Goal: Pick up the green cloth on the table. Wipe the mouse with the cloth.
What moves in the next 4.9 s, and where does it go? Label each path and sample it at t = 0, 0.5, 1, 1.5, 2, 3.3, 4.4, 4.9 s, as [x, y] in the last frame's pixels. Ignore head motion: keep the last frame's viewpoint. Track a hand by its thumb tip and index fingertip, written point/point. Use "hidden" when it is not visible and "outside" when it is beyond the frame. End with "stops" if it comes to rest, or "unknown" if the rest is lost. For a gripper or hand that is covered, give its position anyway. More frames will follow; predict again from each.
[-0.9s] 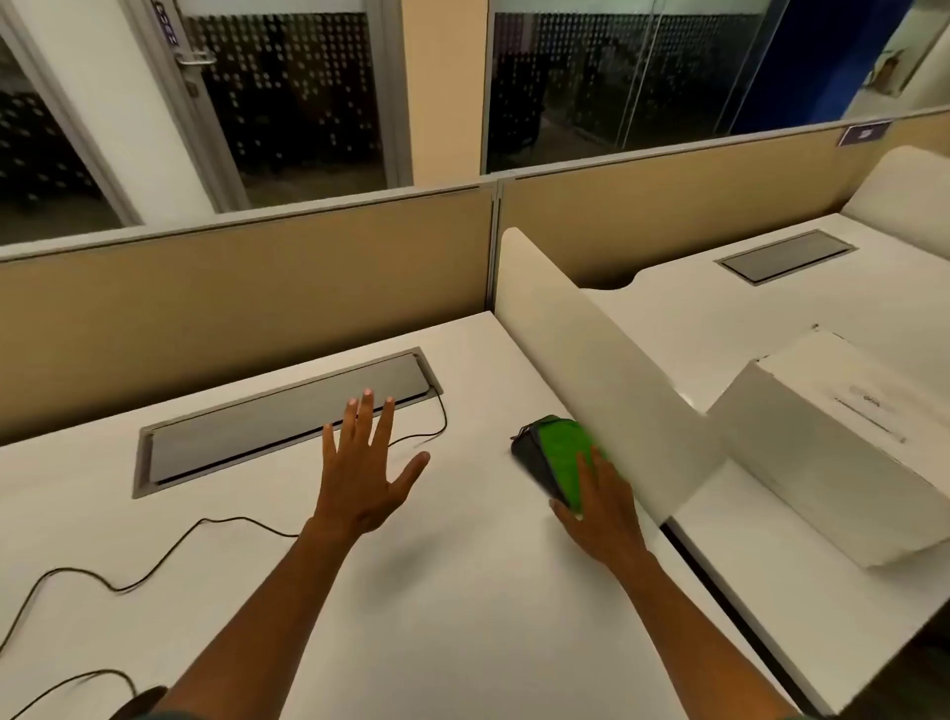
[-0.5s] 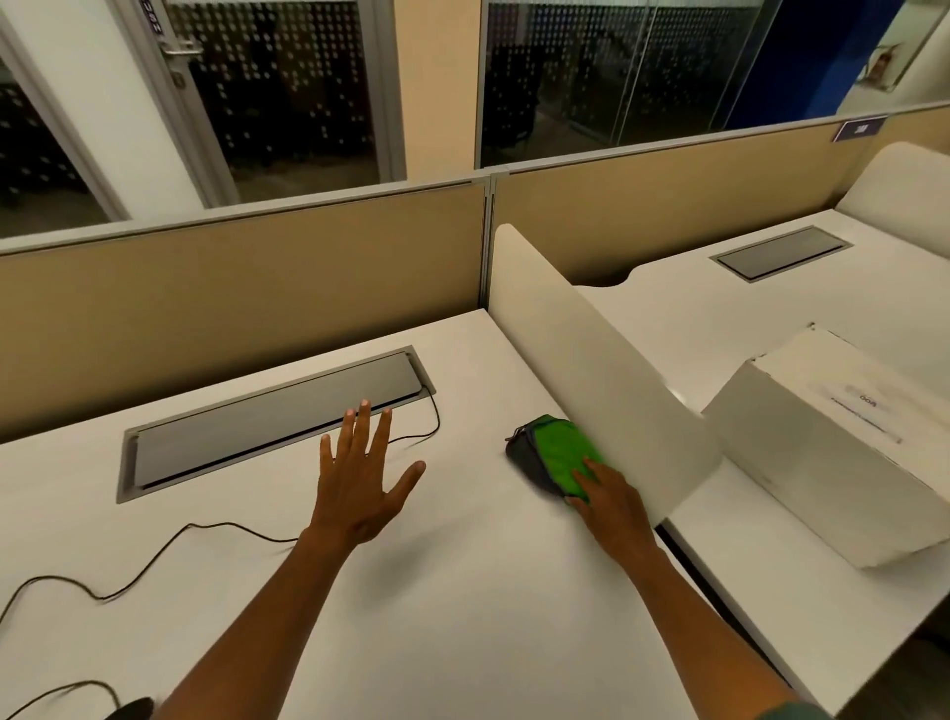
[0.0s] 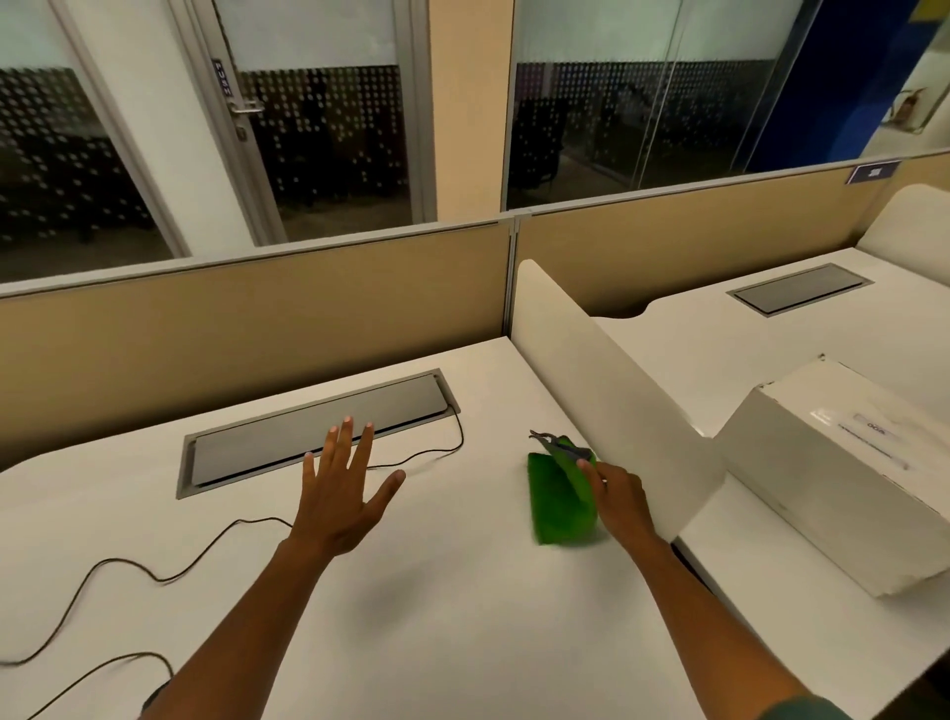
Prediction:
green and grey cloth: [563, 493] [527, 471] [373, 588] [236, 719] outside [242, 696] outside outside
left hand: [397, 474]/[364, 421] [269, 533]/[243, 467] outside/[104, 670] outside/[135, 700] outside/[132, 691] outside/[140, 692] outside/[137, 697] outside/[143, 696]
right hand: [586, 461]/[588, 493] [550, 452]/[538, 452] [395, 532]/[387, 539] [170, 713]/[171, 690] outside [186, 703]/[185, 668] outside outside

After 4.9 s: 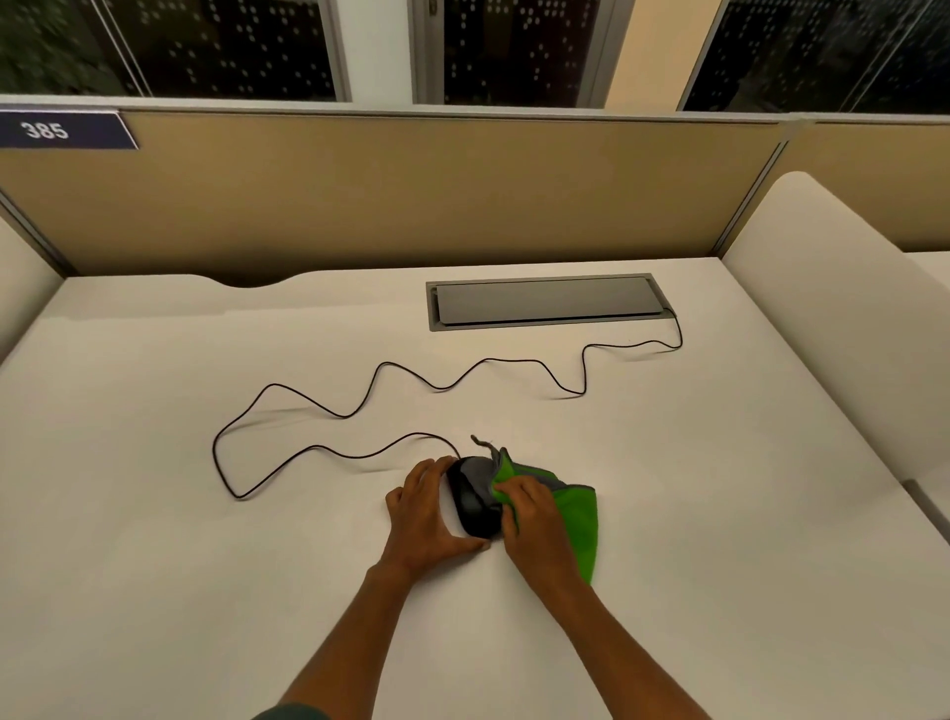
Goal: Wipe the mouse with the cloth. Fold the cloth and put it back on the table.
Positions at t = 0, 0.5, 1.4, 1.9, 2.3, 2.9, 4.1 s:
green and grey cloth: [552, 506] [549, 493] [544, 553] [584, 589] [594, 486] [623, 492] [799, 425]
left hand: [490, 539]/[452, 462] [492, 542]/[452, 462] [488, 542]/[451, 461] [478, 560]/[446, 452] [529, 479]/[548, 470] [600, 449]/[607, 444] [776, 407]/[771, 374]
right hand: [511, 507]/[499, 489] [506, 491]/[494, 478] [489, 551]/[486, 550] [527, 547]/[516, 544] [600, 433]/[572, 418] [677, 480]/[647, 479] [840, 427]/[842, 411]

